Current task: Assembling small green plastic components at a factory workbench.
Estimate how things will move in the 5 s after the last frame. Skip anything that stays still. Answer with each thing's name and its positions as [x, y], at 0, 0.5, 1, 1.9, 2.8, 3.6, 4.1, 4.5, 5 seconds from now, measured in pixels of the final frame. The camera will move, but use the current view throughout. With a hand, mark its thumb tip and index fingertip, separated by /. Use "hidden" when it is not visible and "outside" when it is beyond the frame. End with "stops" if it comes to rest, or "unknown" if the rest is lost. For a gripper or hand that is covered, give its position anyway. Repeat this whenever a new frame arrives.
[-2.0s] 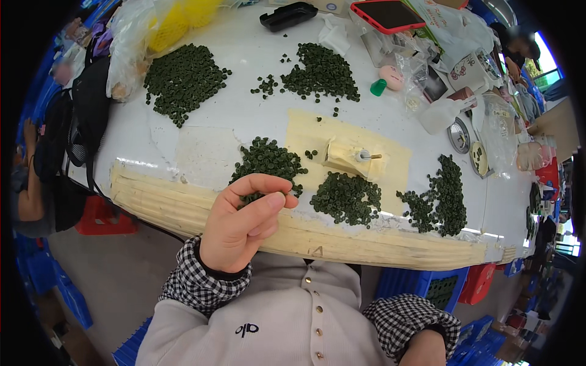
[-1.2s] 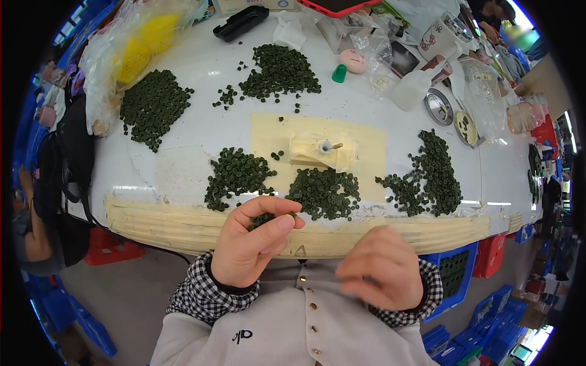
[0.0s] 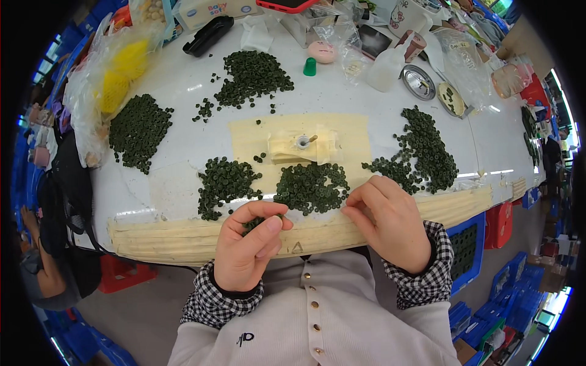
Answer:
handful of small green plastic parts: [253, 224] [254, 226] [258, 227] [264, 229] [265, 232] [267, 237] [266, 237] [270, 240] [269, 242]
small green plastic disc: hidden hidden hidden [302, 217] [305, 221] [306, 227] [307, 228] [308, 229] [308, 233]
right hand: [352, 211]/[359, 205] [341, 212]/[347, 207] [336, 207]/[342, 200] [318, 225]/[314, 213] [318, 225]/[317, 215] [314, 228]/[319, 221] [312, 230]/[313, 221] [311, 230]/[315, 222] [313, 235]/[317, 226]

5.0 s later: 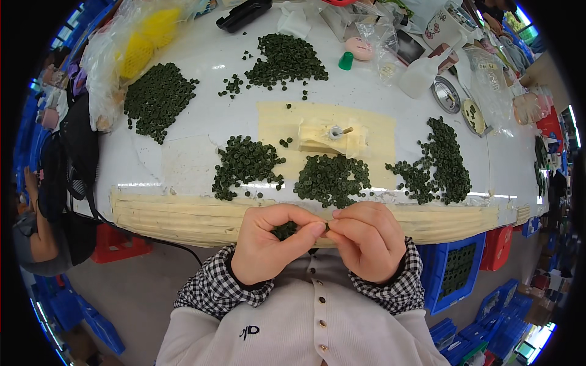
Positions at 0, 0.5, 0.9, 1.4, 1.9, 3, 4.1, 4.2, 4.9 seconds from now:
handful of small green plastic parts: [285, 231] [282, 232] [274, 229] [264, 225] [287, 231] [286, 218] [293, 229] [294, 230] [289, 227]
small green plastic disc: [327, 226] [323, 223] [278, 192] hidden hidden hidden hidden hidden hidden
small green plastic disc: hidden hidden hidden hidden [336, 203] [332, 210] hidden hidden [331, 222]
left hand: [314, 229]/[320, 226] [314, 229]/[318, 222] [263, 193]/[278, 199] [264, 195]/[285, 185] [296, 200]/[324, 197] [310, 221]/[320, 205] [321, 233]/[332, 219] [323, 235]/[332, 226] [320, 230]/[328, 219]
right hand: [331, 228]/[338, 220] [331, 227]/[335, 220] [348, 208]/[353, 200] [335, 204]/[338, 198] [347, 209]/[350, 196] [345, 219]/[342, 206] [338, 228]/[339, 221] [338, 233]/[339, 227] [342, 222]/[343, 213]

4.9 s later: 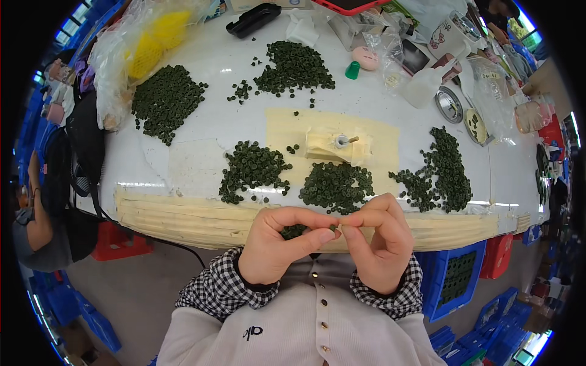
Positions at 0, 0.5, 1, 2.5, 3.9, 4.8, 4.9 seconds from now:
handful of small green plastic parts: [294, 231] [292, 228] [293, 226] [290, 233] [269, 217] [271, 232] [278, 234]
small green plastic disc: [335, 228] [333, 221] [332, 216] [331, 231] [305, 207] hidden hidden
left hand: [324, 235]/[332, 224] [327, 230]/[331, 217] [326, 225]/[329, 211] [322, 229]/[323, 231] [293, 210]/[303, 206] [275, 194]/[303, 199] [287, 198]/[314, 198]
right hand: [345, 227]/[347, 219] [342, 224]/[341, 211] [343, 229]/[340, 211] [334, 232]/[340, 227] [346, 223]/[351, 214] [337, 205]/[342, 198] [343, 204]/[346, 198]

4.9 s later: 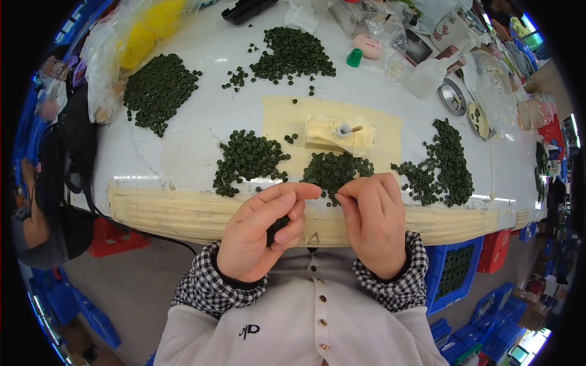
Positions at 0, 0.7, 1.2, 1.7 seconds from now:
handful of small green plastic parts: [276, 229] [280, 210] [280, 212] [286, 218]
small green plastic disc: hidden [343, 193] [340, 203] [337, 216]
left hand: [285, 191]/[313, 190] [302, 206]/[317, 195] [302, 209]/[320, 192] [311, 227]/[315, 211]
right hand: [343, 197]/[347, 191] [352, 199]/[358, 190] [353, 209]/[351, 200] [347, 218]/[350, 207]

